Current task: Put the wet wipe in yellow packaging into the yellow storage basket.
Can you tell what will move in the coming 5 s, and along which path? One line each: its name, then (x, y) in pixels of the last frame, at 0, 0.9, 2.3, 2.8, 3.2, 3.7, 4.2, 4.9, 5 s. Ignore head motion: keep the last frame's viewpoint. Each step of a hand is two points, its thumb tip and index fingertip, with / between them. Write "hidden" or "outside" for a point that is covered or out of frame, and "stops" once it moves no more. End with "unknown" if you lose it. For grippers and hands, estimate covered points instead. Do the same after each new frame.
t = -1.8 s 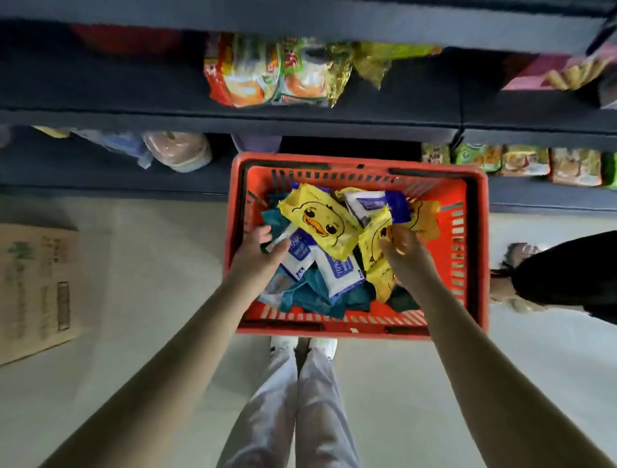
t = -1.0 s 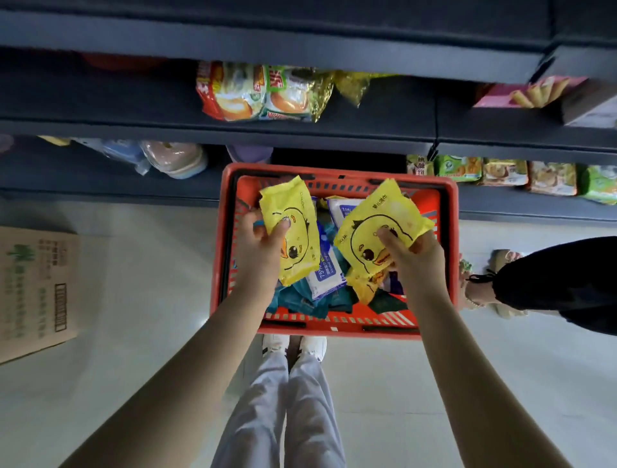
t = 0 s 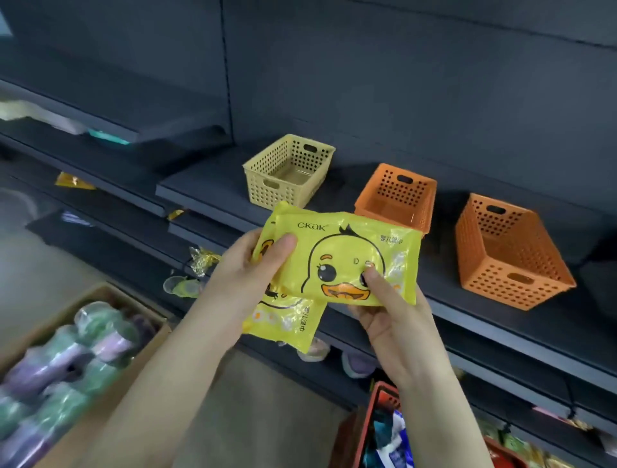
yellow duck wet wipe pack: (284, 309) (255, 155) (248, 129) (252, 133) (252, 124) (286, 130) (287, 137) (278, 165) (281, 171)
yellow duck wet wipe pack: (339, 259) (287, 141) (296, 160) (299, 173) stops
left hand: (293, 233)/(292, 229) (256, 116)/(258, 121) (255, 111)/(256, 120) (259, 116)/(260, 124) (257, 107)/(259, 115) (271, 115)/(275, 127) (266, 130)/(268, 131) (273, 131)/(275, 135) (274, 133)/(281, 136)
right hand: (367, 274)/(363, 255) (319, 135)/(303, 139) (302, 143)/(322, 142) (290, 175)/(297, 170) (293, 132)/(292, 138) (307, 127)/(306, 134) (319, 140)/(307, 147) (300, 151)/(295, 161) (295, 161)/(302, 164)

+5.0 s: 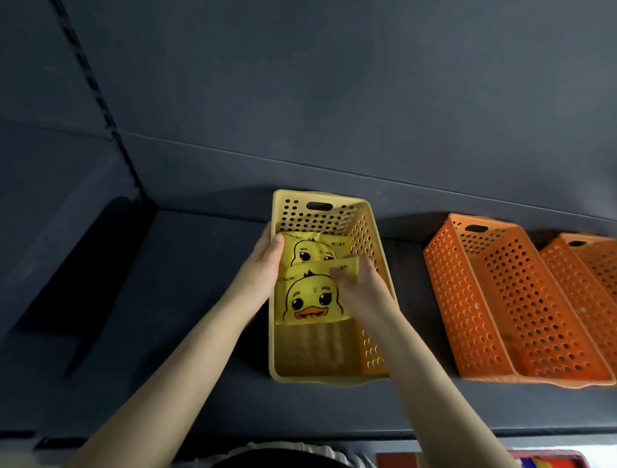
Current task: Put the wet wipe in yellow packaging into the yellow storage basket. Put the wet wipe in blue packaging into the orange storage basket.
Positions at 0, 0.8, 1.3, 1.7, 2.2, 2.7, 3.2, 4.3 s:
yellow duck wet wipe pack: (313, 292) (305, 302) (304, 302) (310, 303) stops
left hand: (284, 226)/(282, 211) (281, 233)/(282, 216) (281, 233)/(282, 217) (304, 247)/(289, 208) outside outside outside outside
right hand: (334, 265)/(340, 258) (305, 314)/(305, 275) (306, 312)/(304, 275) (369, 296)/(361, 270) outside outside outside outside

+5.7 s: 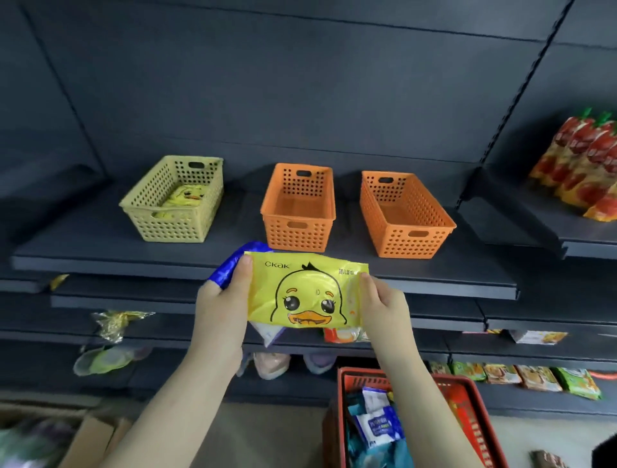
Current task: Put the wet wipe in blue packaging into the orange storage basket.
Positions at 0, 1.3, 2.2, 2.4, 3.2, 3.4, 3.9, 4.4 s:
yellow duck wet wipe pack: (308, 290) (177, 177) (177, 225) (173, 221) (171, 225) (173, 228) (172, 226) (168, 216)
blue and white alcohol wipe pack: (241, 275) (103, 159) (161, 169) (164, 172) (165, 173) (165, 174) (164, 172) (155, 142)
left hand: (246, 254)/(256, 264) (83, 138)/(96, 151) (158, 155)/(161, 161) (160, 157)/(162, 163) (159, 158)/(163, 162) (160, 157)/(163, 162) (159, 157)/(161, 162) (151, 125)/(151, 129)
right hand: (365, 272)/(376, 305) (180, 169)/(193, 164) (181, 218)/(186, 212) (167, 209)/(173, 213) (163, 229)/(167, 215) (163, 232)/(168, 219) (161, 230)/(167, 220) (170, 154)/(185, 156)

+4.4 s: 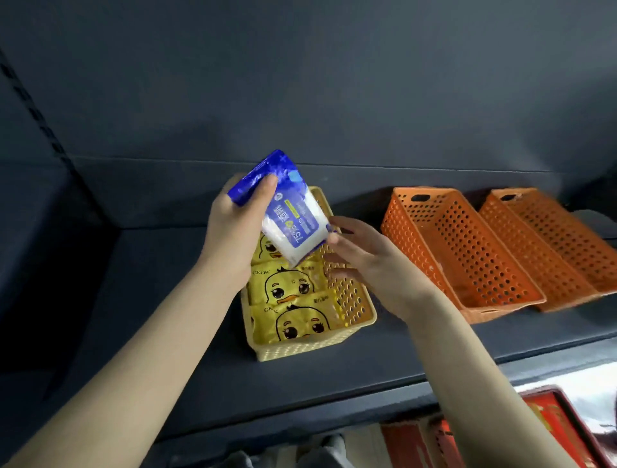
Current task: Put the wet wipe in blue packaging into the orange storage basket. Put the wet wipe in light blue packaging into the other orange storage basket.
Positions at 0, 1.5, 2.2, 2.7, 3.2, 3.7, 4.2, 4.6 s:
blue and white alcohol wipe pack: (284, 207) (404, 235) (416, 238) stops
blue and white alcohol wipe pack: hidden hidden hidden hidden (494, 456) (494, 456) (495, 456) (553, 462)
left hand: (275, 175)/(270, 181) (422, 225)/(402, 196) (426, 225)/(401, 197) (532, 457)/(543, 447) outside outside/(515, 462) (497, 464)/(477, 441) (561, 464)/(548, 456)
right hand: (328, 237)/(325, 222) (415, 234)/(426, 218) (432, 230)/(430, 215) (590, 457)/(578, 429) outside outside outside outside

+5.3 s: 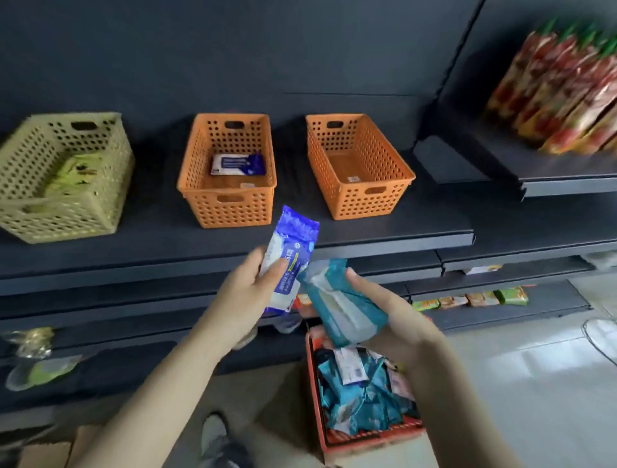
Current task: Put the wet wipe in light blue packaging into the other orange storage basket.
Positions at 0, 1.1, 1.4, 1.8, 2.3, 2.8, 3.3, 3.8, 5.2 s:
blue and white alcohol wipe pack: (287, 259) (197, 141) (245, 110) (279, 114) (284, 113) (285, 116) (284, 122) (250, 115) (232, 172)
light blue wet wipe pack: (341, 302) (233, 151) (274, 125) (310, 120) (339, 156) (331, 167) (330, 166) (340, 159) (340, 159)
left hand: (285, 257)/(290, 255) (203, 130)/(206, 132) (241, 98)/(245, 105) (280, 105)/(281, 110) (282, 110)/(279, 108) (282, 113)/(281, 111) (280, 116)/(278, 113) (239, 93)/(245, 103) (197, 144)/(192, 122)
right hand: (347, 270)/(311, 290) (266, 138)/(249, 146) (308, 110)/(292, 116) (324, 123)/(322, 126) (329, 141)/(324, 137) (329, 167)/(325, 157) (327, 163)/(326, 153) (279, 111)/(278, 111) (232, 163)/(246, 163)

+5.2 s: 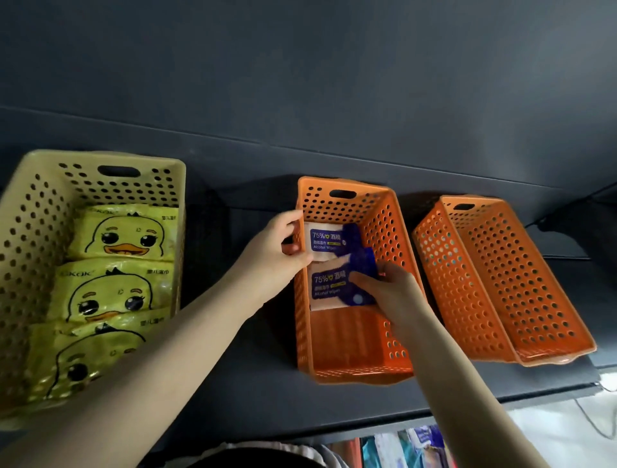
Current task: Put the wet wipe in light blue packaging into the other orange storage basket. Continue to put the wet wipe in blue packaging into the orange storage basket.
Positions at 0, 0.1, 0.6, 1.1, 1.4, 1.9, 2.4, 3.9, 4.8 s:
blue and white alcohol wipe pack: (389, 450) (389, 450) (389, 450) (389, 450) (389, 450) (389, 450) (389, 450) outside outside
blue and white alcohol wipe pack: hidden hidden (436, 466) (436, 466) (436, 466) (436, 466) (436, 466) outside outside
left hand: (312, 251)/(302, 204) (312, 251)/(302, 204) (313, 251)/(304, 206) (313, 252)/(305, 206) (316, 252)/(313, 214) outside outside outside/(431, 467) outside
right hand: (349, 274)/(362, 267) (351, 279)/(369, 251) (331, 293)/(334, 260) (331, 292)/(332, 258) (362, 293)/(366, 259) outside outside outside outside

